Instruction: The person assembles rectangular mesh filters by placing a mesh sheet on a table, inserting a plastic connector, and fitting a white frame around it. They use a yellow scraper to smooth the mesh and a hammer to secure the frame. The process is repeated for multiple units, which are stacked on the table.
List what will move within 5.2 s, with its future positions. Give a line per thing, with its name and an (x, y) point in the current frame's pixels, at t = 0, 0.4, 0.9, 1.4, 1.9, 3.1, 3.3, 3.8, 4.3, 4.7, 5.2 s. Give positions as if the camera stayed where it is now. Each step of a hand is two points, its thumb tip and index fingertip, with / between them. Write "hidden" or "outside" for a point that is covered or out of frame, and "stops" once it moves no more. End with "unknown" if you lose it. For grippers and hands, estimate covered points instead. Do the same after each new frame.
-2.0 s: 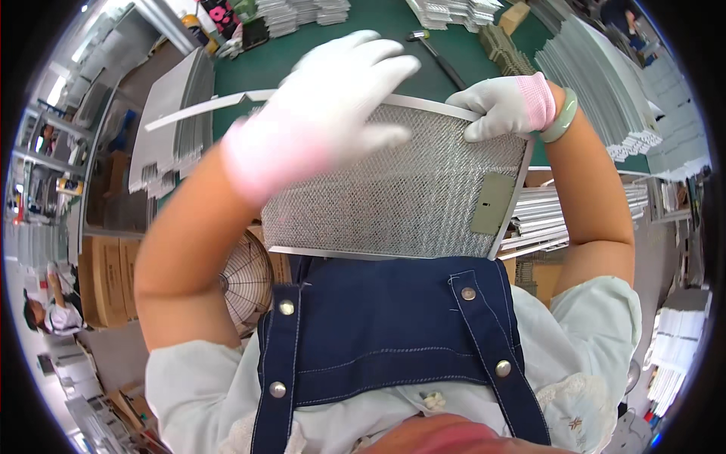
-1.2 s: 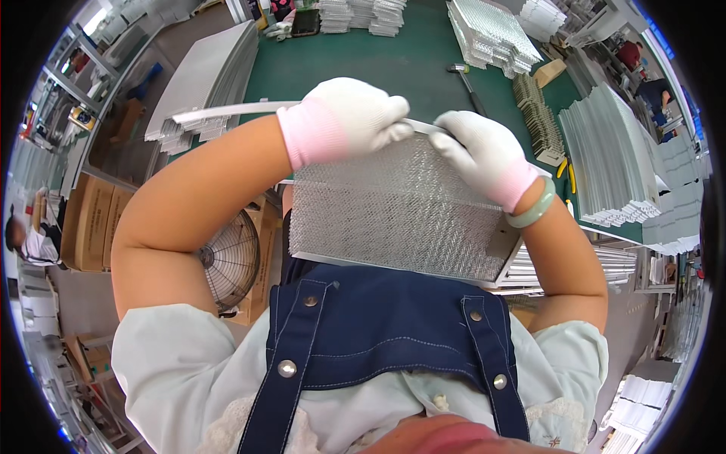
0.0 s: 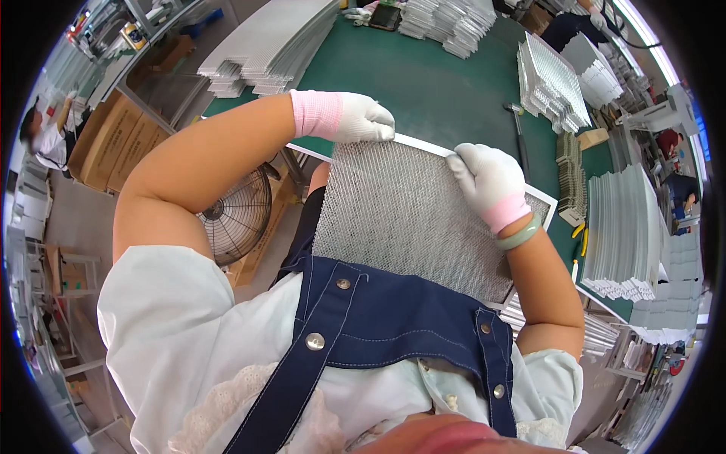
metal mesh filter with white frame: (414, 216) (416, 209) (536, 90) (515, 131) (445, 283) (498, 121) (501, 116) (492, 109) (487, 102) (486, 96) (486, 96)
left hand: (391, 136)/(383, 137) (393, 110)/(388, 97) (473, 40)/(463, 29) (414, 170)/(416, 162) (395, 187)/(405, 183) (482, 49)/(449, 46) (495, 42)/(446, 38) (468, 37)/(472, 26) (470, 38)/(474, 28) (473, 34)/(472, 22) (469, 4)/outside
right hand: (451, 158)/(462, 163) (466, 157)/(471, 161) (581, 136)/(574, 120) (468, 202)/(470, 183) (471, 220)/(462, 205) (499, 190)/(505, 158) (601, 125)/(600, 117) (583, 98)/(611, 90) (569, 82)/(587, 58) (561, 79)/(559, 52) (565, 83)/(564, 58)

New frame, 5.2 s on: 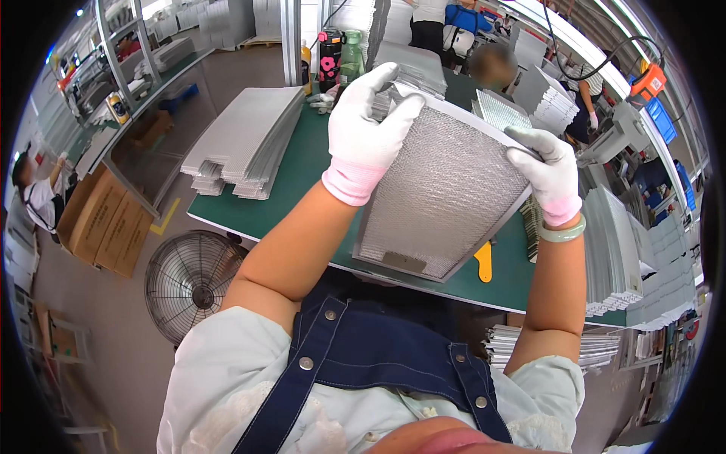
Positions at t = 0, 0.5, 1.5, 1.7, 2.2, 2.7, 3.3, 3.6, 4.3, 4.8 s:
metal mesh filter with white frame: (437, 191) (442, 190) (421, 198) (423, 201) (418, 202) (419, 215) (416, 209) (423, 204) (431, 194) (408, 207)
yellow plastic scraper: (484, 260) (484, 260) (484, 260) (484, 260) (484, 260) (484, 260) (484, 260) (484, 260) (549, 224) (364, 169)
left hand: (414, 103)/(384, 67) (415, 105)/(392, 81) (410, 130)/(397, 90) (414, 136)/(405, 92) (409, 144)/(398, 100) (410, 163)/(404, 118) (410, 144)/(395, 107) (401, 148)/(385, 96) (405, 139)/(394, 92) (407, 146)/(395, 98)
right hand: (509, 156)/(506, 130) (507, 154)/(504, 129) (453, 133)/(455, 112) (461, 137)/(464, 113) (456, 145)/(460, 119) (459, 156)/(467, 133) (450, 145)/(455, 117) (466, 143)/(474, 106) (545, 220)/(546, 205) (421, 171)/(424, 145)

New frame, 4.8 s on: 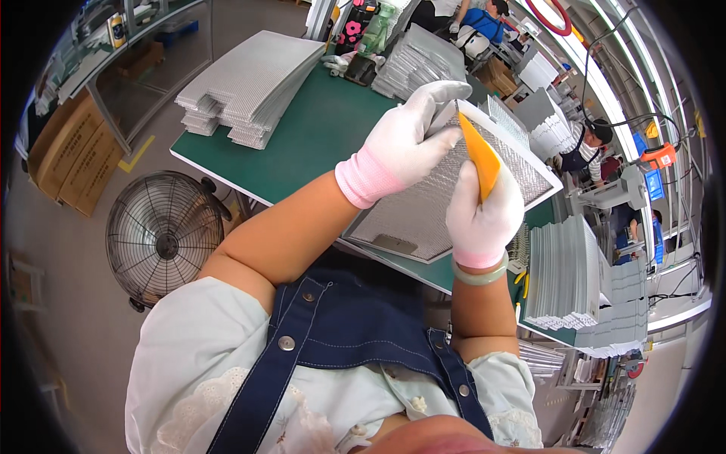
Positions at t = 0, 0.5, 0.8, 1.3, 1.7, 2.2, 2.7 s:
metal mesh filter with white frame: (437, 193) (431, 196) (458, 189) (444, 124) (474, 183) (462, 180) (459, 178)
yellow plastic scraper: (481, 157) (465, 120) (576, 255) (493, 266) (502, 263) stops
black-handled hammer: hidden hidden hidden hidden (463, 187) (490, 201) (490, 258)
left hand: (452, 135)/(453, 87) (451, 134)/(453, 86) (456, 139)/(457, 90) (512, 245)/(527, 258) (465, 250)/(499, 236) (478, 251)/(485, 229) (473, 253)/(479, 233)
right hand: (464, 163)/(478, 141) (467, 143)/(476, 118) (564, 252)/(585, 238) (475, 264)/(491, 262) (460, 206)/(473, 209) (485, 229)/(491, 226) (490, 285)/(498, 272)

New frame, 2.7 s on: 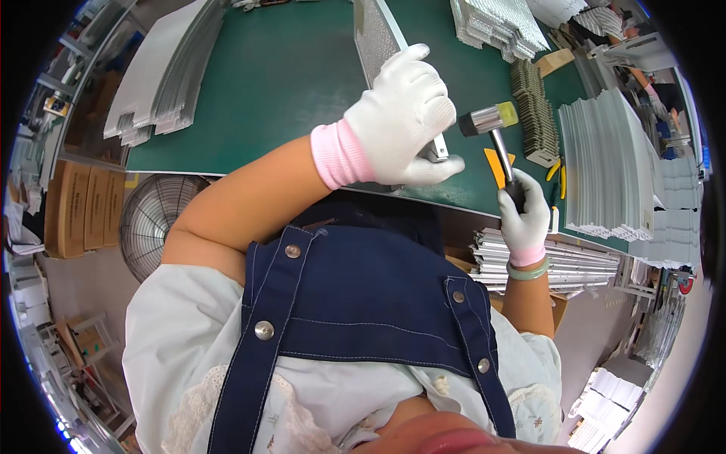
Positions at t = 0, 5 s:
metal mesh filter with white frame: (380, 57) (405, 61)
black-handled hammer: (500, 153) (472, 180)
grey power screwdriver with feeder: (641, 51) (504, 48)
left hand: (446, 160)/(441, 129) (489, 139)/(480, 106)

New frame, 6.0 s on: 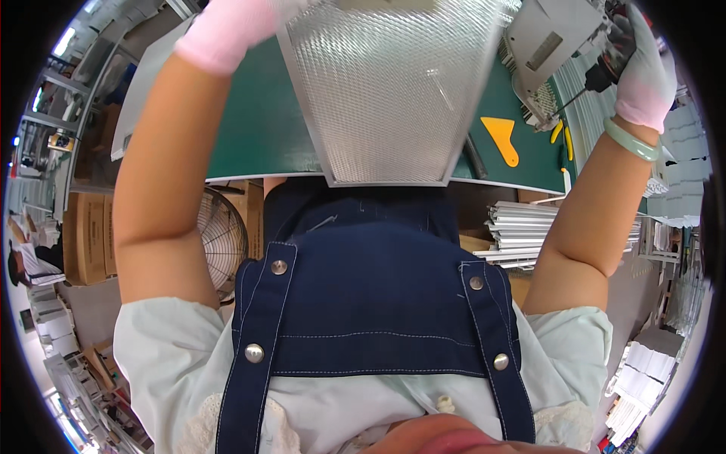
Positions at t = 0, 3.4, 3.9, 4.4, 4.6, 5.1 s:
metal mesh filter with white frame: (391, 85) (365, 152) (281, 85) (280, 93) (280, 92) (322, 116)
black-handled hammer: (467, 142) (467, 142) (452, 80) outside (439, 12) (442, 67)
left hand: outside (326, 137)/(328, 114) (212, 145)/(205, 140) (217, 155)/(210, 150) (217, 154)/(212, 148) (323, 191)/(330, 175)

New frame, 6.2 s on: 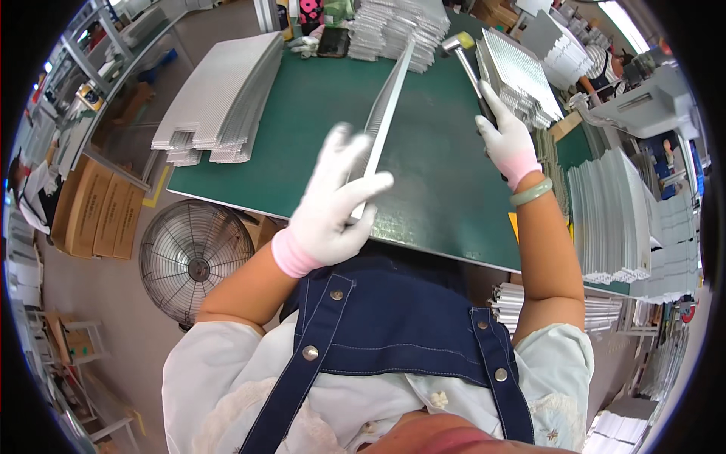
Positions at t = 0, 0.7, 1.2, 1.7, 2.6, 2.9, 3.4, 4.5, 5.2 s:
metal mesh filter with white frame: (383, 125) (371, 110) (382, 161) (379, 176) (651, 223) (646, 214) (634, 208) hidden hidden
black-handled hammer: (476, 89) (433, 20) (482, 114) (479, 171) stops
notched silver mesh sheet: (213, 91) (213, 91) (213, 91) (213, 91) (213, 91) (213, 91) (213, 91) (203, 91) (226, 27)
left hand: (358, 206)/(380, 173) (357, 202)/(372, 193) (416, 249)/(433, 236) (304, 214)/(293, 226) (389, 235)/(389, 233) (399, 246)/(400, 241) (378, 212)/(377, 195) (152, 124)/(144, 111) (170, 103)/(166, 95)
right hand: (481, 121)/(486, 86) (448, 60)/(446, 29) (482, 130)/(487, 108) (448, 245)/(450, 256) (653, 273)/(657, 270) (652, 257)/(655, 254) (664, 280)/(664, 302) (446, 239)/(452, 224) (447, 237)/(452, 222)

